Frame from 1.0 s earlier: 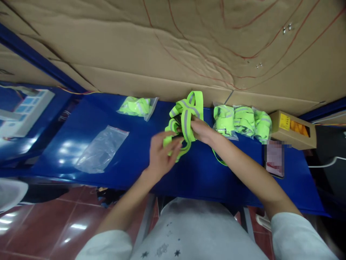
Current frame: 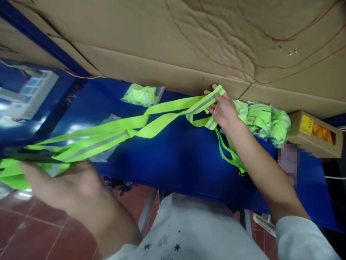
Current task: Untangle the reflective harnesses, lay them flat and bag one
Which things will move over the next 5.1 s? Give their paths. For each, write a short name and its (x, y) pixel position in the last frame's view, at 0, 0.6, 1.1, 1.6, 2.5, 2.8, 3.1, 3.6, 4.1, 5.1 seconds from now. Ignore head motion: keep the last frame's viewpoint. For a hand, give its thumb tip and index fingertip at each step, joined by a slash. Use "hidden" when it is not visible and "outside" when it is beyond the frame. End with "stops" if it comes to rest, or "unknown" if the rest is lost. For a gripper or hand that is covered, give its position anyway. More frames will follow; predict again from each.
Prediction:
neon green reflective strap harness: (159, 121) (175, 132) (202, 143) (205, 143) (198, 144) (199, 154) (199, 150) (201, 144) (199, 150) (210, 149)
left hand: (34, 154)/(41, 141) (96, 178)/(97, 165) (194, 189)/(206, 183) (173, 140)/(172, 121) (160, 108)/(157, 101) unknown
right hand: (215, 92)/(210, 85) (201, 101)/(202, 109) (193, 167)/(194, 153) (203, 168)/(198, 163) (214, 168)/(209, 161) (218, 178)/(211, 169) (251, 193)/(245, 189) (236, 189)/(233, 176) (227, 157)/(220, 152) (198, 103)/(189, 99)

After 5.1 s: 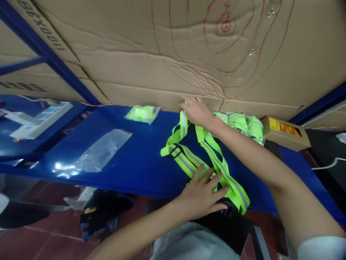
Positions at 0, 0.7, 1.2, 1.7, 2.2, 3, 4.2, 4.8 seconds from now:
neon green reflective strap harness: (201, 148) (201, 143) (198, 145) (198, 143) stops
left hand: (227, 207)/(227, 187) (190, 187)/(193, 184) (168, 139)/(163, 139) (172, 145)/(167, 143) (164, 148)/(163, 143) (167, 144)/(161, 152) (156, 137)/(159, 138) (157, 140)/(158, 141)
right hand: (187, 114)/(180, 112) (186, 117)/(184, 119) (192, 125)/(192, 130) (186, 134)/(182, 134) (194, 126)/(190, 129) (186, 127)/(182, 129) (191, 123)/(182, 122) (189, 127)/(188, 127)

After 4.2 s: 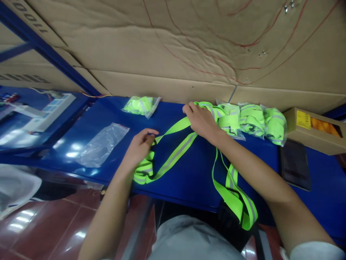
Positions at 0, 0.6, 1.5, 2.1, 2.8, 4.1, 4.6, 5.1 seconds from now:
neon green reflective strap harness: (200, 139) (200, 139) (200, 137) (198, 137) (194, 136) (194, 136) (188, 136) (191, 135)
left hand: (154, 134)/(158, 134) (156, 136)/(158, 137) (158, 127)/(159, 126) (172, 123)/(176, 124) (175, 121)/(173, 119) (167, 122)/(171, 111) (160, 118)/(169, 109) (161, 125)/(168, 113)
right hand: (194, 117)/(184, 116) (191, 122)/(191, 122) (203, 127)/(200, 133) (194, 124)/(185, 121) (185, 125)/(182, 120) (200, 115)/(192, 111) (185, 127)/(184, 122) (195, 115)/(188, 110)

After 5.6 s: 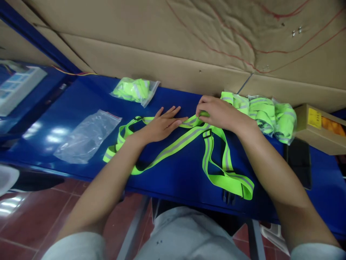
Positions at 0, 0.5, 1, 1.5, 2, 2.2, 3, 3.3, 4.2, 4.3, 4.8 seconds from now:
neon green reflective strap harness: (195, 133) (188, 130) (187, 128) (188, 127) (189, 123) (189, 124) (188, 123) (191, 127) (196, 133) stops
left hand: (179, 123)/(187, 118) (180, 118)/(178, 116) (161, 97)/(150, 108) (161, 109)/(165, 105) (166, 120)/(166, 112) (154, 142)/(158, 132) (137, 181)/(140, 167) (170, 187)/(172, 179) (167, 153)/(176, 148) (163, 151)/(173, 145) (164, 148)/(177, 140)
right hand: (202, 117)/(198, 118) (191, 114)/(189, 114) (196, 111)/(187, 109) (206, 120)/(193, 112) (217, 121)/(198, 113) (228, 167)/(211, 156) (229, 165)/(226, 148) (224, 176)/(220, 163) (221, 190)/(215, 191) (222, 189)/(215, 189) (221, 191)/(216, 193)

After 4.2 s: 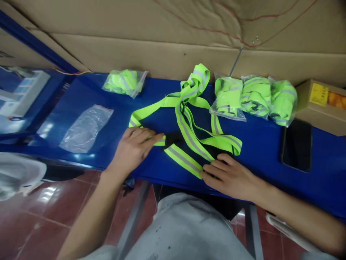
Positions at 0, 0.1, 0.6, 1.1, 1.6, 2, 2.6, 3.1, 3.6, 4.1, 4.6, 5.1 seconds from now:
neon green reflective strap harness: (187, 121) (186, 122) (185, 123) (186, 122) (184, 123) (178, 124) (177, 124) (175, 119) (178, 119) (185, 122) (182, 124) (182, 126)
left hand: (155, 141)/(165, 137) (152, 139)/(162, 134) (153, 136)/(166, 129) (169, 153)/(177, 135) (172, 155)/(175, 140) (157, 150)/(165, 139) (169, 159)/(171, 140) (170, 160)/(174, 142) (174, 156)/(179, 147) (210, 180)/(216, 175) (216, 196)/(219, 191) (215, 199)/(219, 197)
right hand: (208, 174)/(202, 175) (208, 173)/(202, 174) (209, 175)/(205, 177) (200, 191)/(202, 177) (198, 196)/(194, 183) (200, 190)/(191, 179) (204, 172)/(198, 166) (255, 139)/(251, 128) (219, 162)/(214, 153) (231, 150)/(232, 151) (221, 160)/(214, 149) (218, 146)/(212, 134)

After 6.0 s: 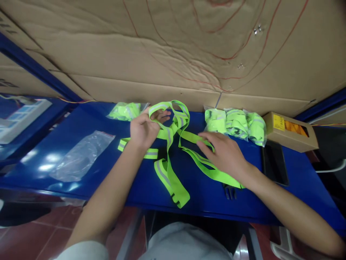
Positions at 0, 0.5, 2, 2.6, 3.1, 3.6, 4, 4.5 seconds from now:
neon green reflective strap harness: (176, 141) (174, 136) (191, 134) (182, 142) (185, 141) (192, 138) (188, 140) (190, 141)
left hand: (154, 121)/(153, 119) (141, 103)/(146, 120) (167, 129)/(176, 123) (174, 128)/(180, 114) (182, 137)/(182, 128) (182, 159)/(180, 148) (186, 142)/(180, 135) (169, 175)/(185, 159)
right hand: (197, 142)/(196, 135) (181, 116)/(185, 111) (203, 93)/(204, 100) (182, 130)/(165, 126) (184, 118)/(179, 120) (199, 107)/(194, 108) (184, 145)/(166, 112) (193, 130)/(187, 122)

